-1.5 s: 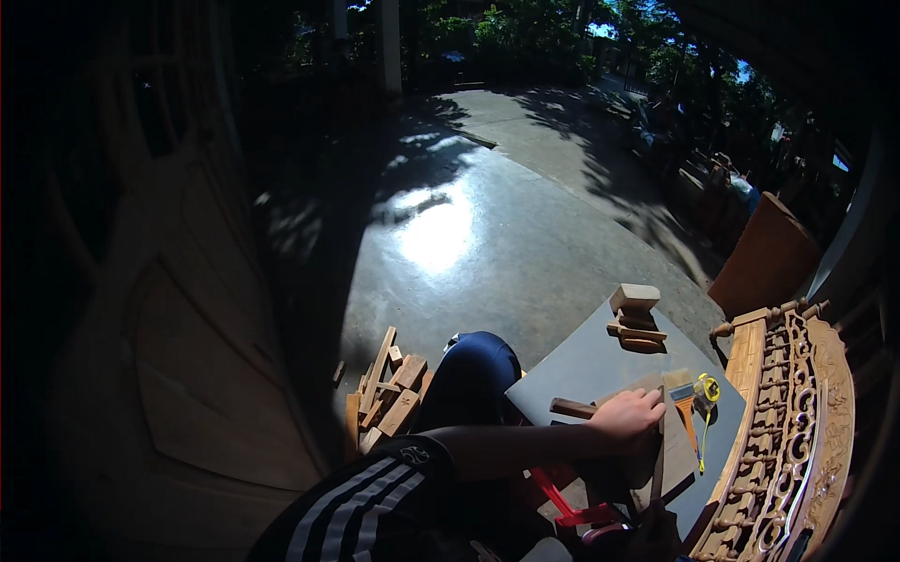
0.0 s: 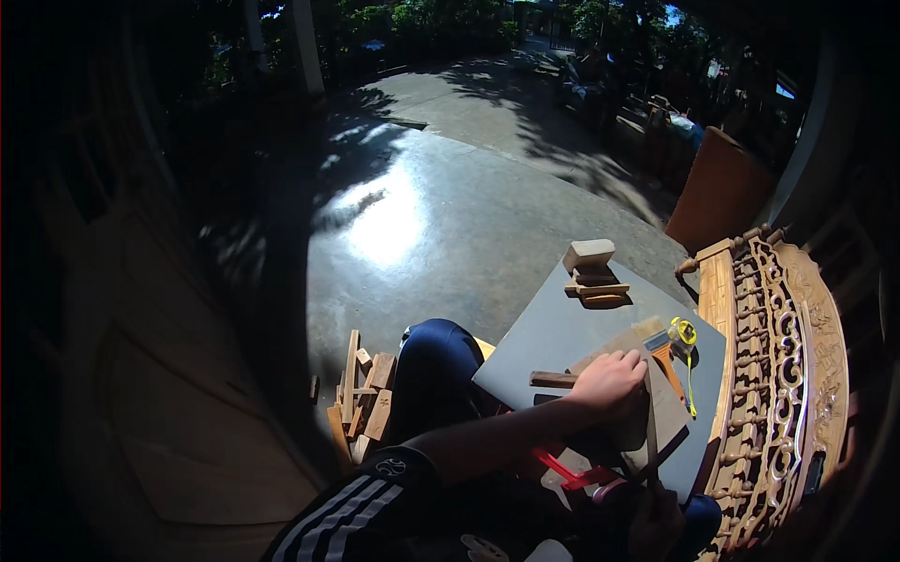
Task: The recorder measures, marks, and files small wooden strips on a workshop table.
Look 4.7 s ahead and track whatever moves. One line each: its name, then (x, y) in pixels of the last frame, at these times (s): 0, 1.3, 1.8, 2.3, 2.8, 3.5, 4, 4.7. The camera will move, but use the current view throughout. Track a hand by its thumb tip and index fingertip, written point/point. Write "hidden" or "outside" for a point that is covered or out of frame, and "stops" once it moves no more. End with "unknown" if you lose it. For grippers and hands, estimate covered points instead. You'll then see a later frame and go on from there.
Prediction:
hacksaw blade with reddish handle: (651, 438) (636, 438) (633, 422) (633, 411) (638, 439) (636, 418) (647, 439) (643, 410)
dark wooden strip: (560, 381) (537, 383) (536, 383) (534, 389) (534, 390) (537, 398) (543, 402) (543, 405)
left hand: (632, 392)/(631, 376) (616, 394)/(613, 382) (616, 397)/(614, 387) (612, 402)/(614, 392) (613, 402)/(613, 391) (617, 405)/(614, 394) stops
right hand: (649, 491)/(654, 486) (627, 499)/(638, 488) (616, 480)/(629, 466) (619, 464)/(630, 451) (629, 493)/(638, 486) (627, 477)/(636, 462) (650, 499)/(656, 495) (647, 466)/(652, 463)

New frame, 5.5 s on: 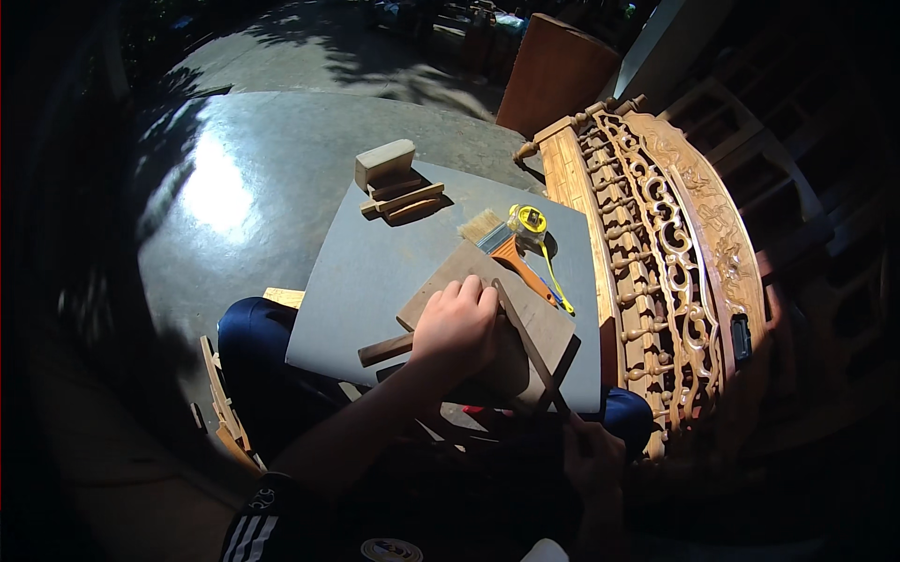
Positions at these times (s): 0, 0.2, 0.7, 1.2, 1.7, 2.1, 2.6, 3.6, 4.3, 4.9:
hacksaw blade with reddish handle: (537, 361) (527, 338) (533, 348) (529, 358) (532, 372) (519, 352) (516, 347) (531, 366) (528, 355) (546, 380)
dark wooden strip: (397, 347) (398, 348) (392, 342) (384, 342) (387, 341) (383, 343) (381, 346) (389, 340) (380, 347) (374, 343)
right hand: (567, 426)/(572, 421) (556, 402)/(560, 398) (561, 411)/(565, 407) (556, 426)/(560, 419) (552, 445)/(559, 425) (537, 420)/(542, 402) (529, 414)/(534, 391) (551, 437)/(556, 425) (537, 397)/(540, 388) (563, 443)/(569, 437)

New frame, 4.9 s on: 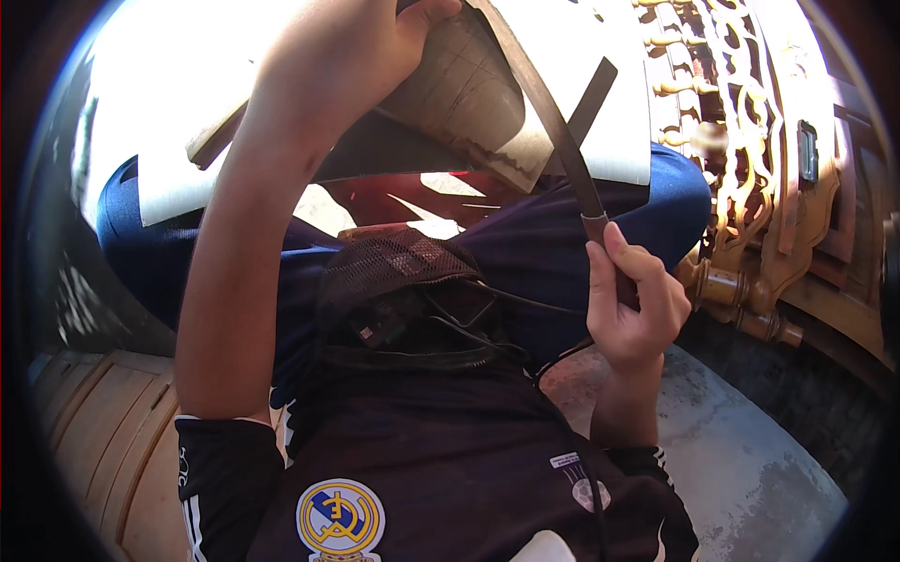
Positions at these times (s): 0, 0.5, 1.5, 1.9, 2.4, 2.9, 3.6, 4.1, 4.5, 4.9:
hacksaw blade with reddish handle: (551, 119) (533, 89) (506, 68) (523, 96) (467, 69) (415, 59) (431, 66) (500, 59) (501, 64) (548, 98)
dark wooden strip: (222, 133) (225, 137) (370, 12) (387, 15) (358, 19) (342, 26) (354, 29) (268, 113) (283, 101) (299, 95)
left hand: (448, 5)/outside (443, 9)/outside (425, 9)/outside (434, 12)/outside (410, 16)/outside (393, 22)/(378, 3) (411, 29)/(393, 8) (449, 43)/(425, 16) (441, 45)/(421, 15) (462, 34)/(437, 5)
right hand: (589, 237)/(599, 229) (581, 199)/(591, 191) (556, 150)/(565, 136) (585, 234)/(593, 210) (552, 189)/(543, 150) (499, 184)/(508, 161) (508, 201)/(518, 152) (562, 175)/(556, 140) (555, 181)/(550, 148) (605, 224)/(605, 189)

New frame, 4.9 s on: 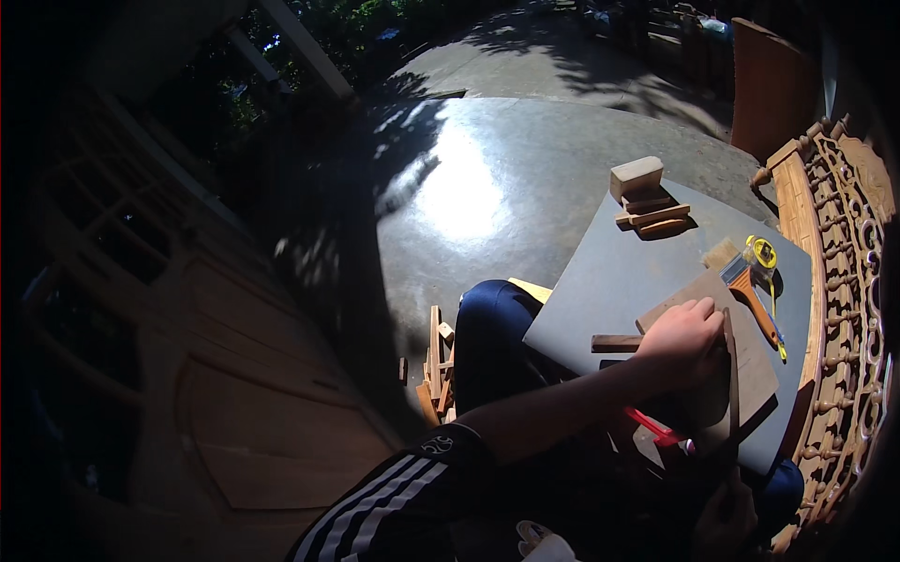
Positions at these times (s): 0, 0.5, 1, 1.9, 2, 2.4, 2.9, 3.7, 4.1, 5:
hacksaw blade with reddish handle: (734, 407) (718, 403) (716, 399) (758, 320) (764, 325) (736, 343) stops
dark wooden strip: (624, 344) (608, 342) (602, 346) (676, 347) (677, 344) (680, 342) (652, 324) (630, 321) (634, 325) (639, 314)
paintbrush with orange handle: (742, 284) (742, 284) (742, 284) (742, 284) (742, 284) (742, 284) (742, 284) (739, 300) (738, 295) (706, 304)
left hand: (712, 355)/(709, 333) (701, 359)/(697, 337) (696, 358)/(695, 340) (692, 353)/(689, 336) (693, 354)/(692, 335) (695, 355)/(702, 332) (681, 328)/(683, 298) (655, 289)/(666, 295) (669, 295)/(680, 285) (664, 274)/(679, 269)
right hand: (729, 485)/(737, 464) (710, 488)/(719, 471) (707, 486)/(714, 477) (760, 409)/(774, 385) (772, 401)/(785, 381) (777, 350)/(785, 345) (757, 333)/(755, 315) (755, 351)/(761, 330) (755, 343)/(764, 340) (744, 367)/(746, 335)

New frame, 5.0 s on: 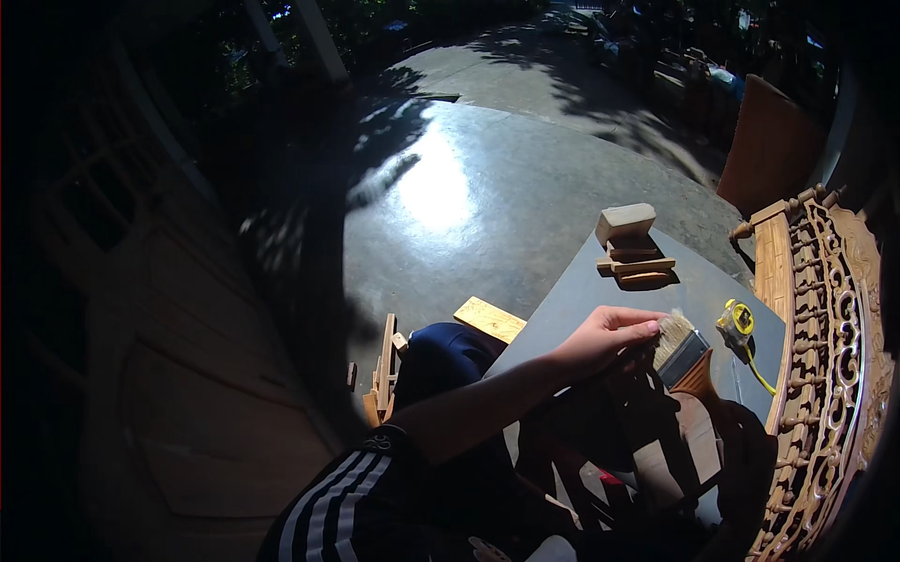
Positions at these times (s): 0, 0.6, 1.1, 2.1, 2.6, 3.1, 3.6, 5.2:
hacksaw blade with reddish handle: (710, 406) (710, 406) (710, 406) (710, 406) (710, 406) (710, 406) (710, 406) (702, 388)
dark wooden strip: (619, 365) (615, 375) (633, 367) (614, 375) (610, 375) (611, 371) (607, 369) (624, 394)
paintbrush with orange handle: (692, 371) (697, 374) (672, 425) (672, 395) (716, 376) (675, 400) (792, 382) (766, 393)
flat wooden board: (672, 443) (672, 443) (672, 443) (672, 443) (672, 443) (672, 443) (672, 443) (656, 415)
left hand: (653, 330)/(668, 325) (659, 336)/(677, 330) (668, 340)/(686, 339) (655, 339)/(667, 346) (651, 340)/(661, 342) (652, 336)/(662, 339) (645, 335)/(656, 348) (627, 417)/(677, 364)
right hand: (716, 435)/(724, 404) (736, 418)/(734, 399) (692, 450)/(694, 441) (662, 451)/(664, 434) (705, 414)/(702, 397) (682, 435)/(672, 419) (794, 388)/(783, 384) (705, 496)/(719, 428)

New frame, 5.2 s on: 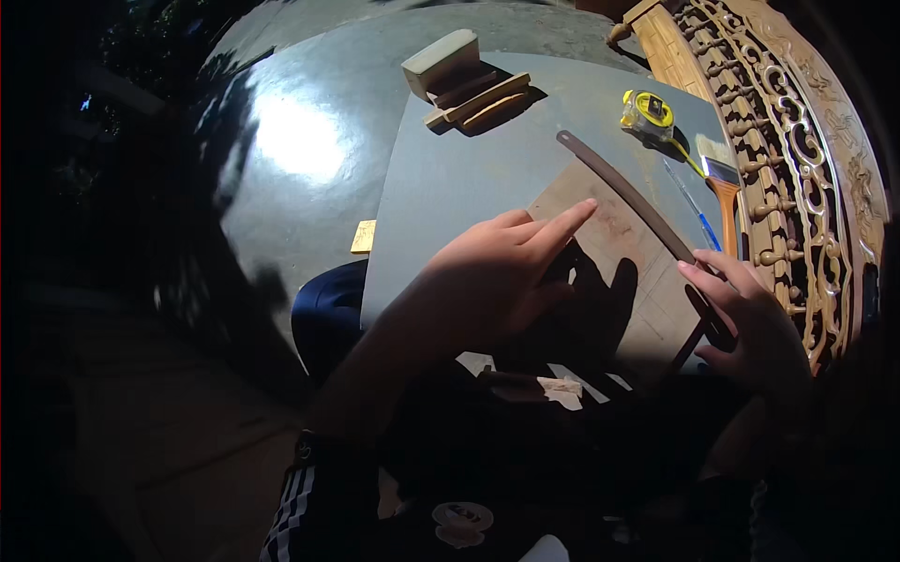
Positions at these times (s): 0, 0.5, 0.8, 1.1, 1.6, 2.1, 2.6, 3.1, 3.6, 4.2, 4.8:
hacksaw blade with reddish handle: (658, 225) (693, 244) (677, 225) (633, 220) (663, 227) (649, 242) (611, 227) (614, 252) (615, 272) (629, 278) (624, 247)
dark wooden strip: (555, 267) (570, 267) (423, 282) (444, 259) (534, 224) (539, 227) (445, 301) (444, 293) (445, 286) (439, 288) (451, 279)
flat wooden board: (612, 274) (616, 282) (598, 256) (585, 219) stops
left hand: (573, 292)/(609, 205) (578, 316)/(625, 258) (553, 259)/(572, 204) (573, 222)/(589, 189) (566, 224)/(561, 196) (566, 221)/(554, 206) (567, 216)/(558, 211) (573, 221)/(565, 212) (574, 223)/(566, 216) (567, 220)/(557, 215) (582, 220)/(570, 216)
right hand: (713, 351)/(700, 269) (718, 342)/(718, 264) (690, 328)/(698, 248) (659, 304)/(680, 233) (692, 282)/(686, 258) (669, 327)/(673, 301) (630, 347)/(635, 286) (657, 349)/(653, 314) (662, 373)/(658, 345) (647, 387)/(652, 352) (641, 356)/(645, 321)

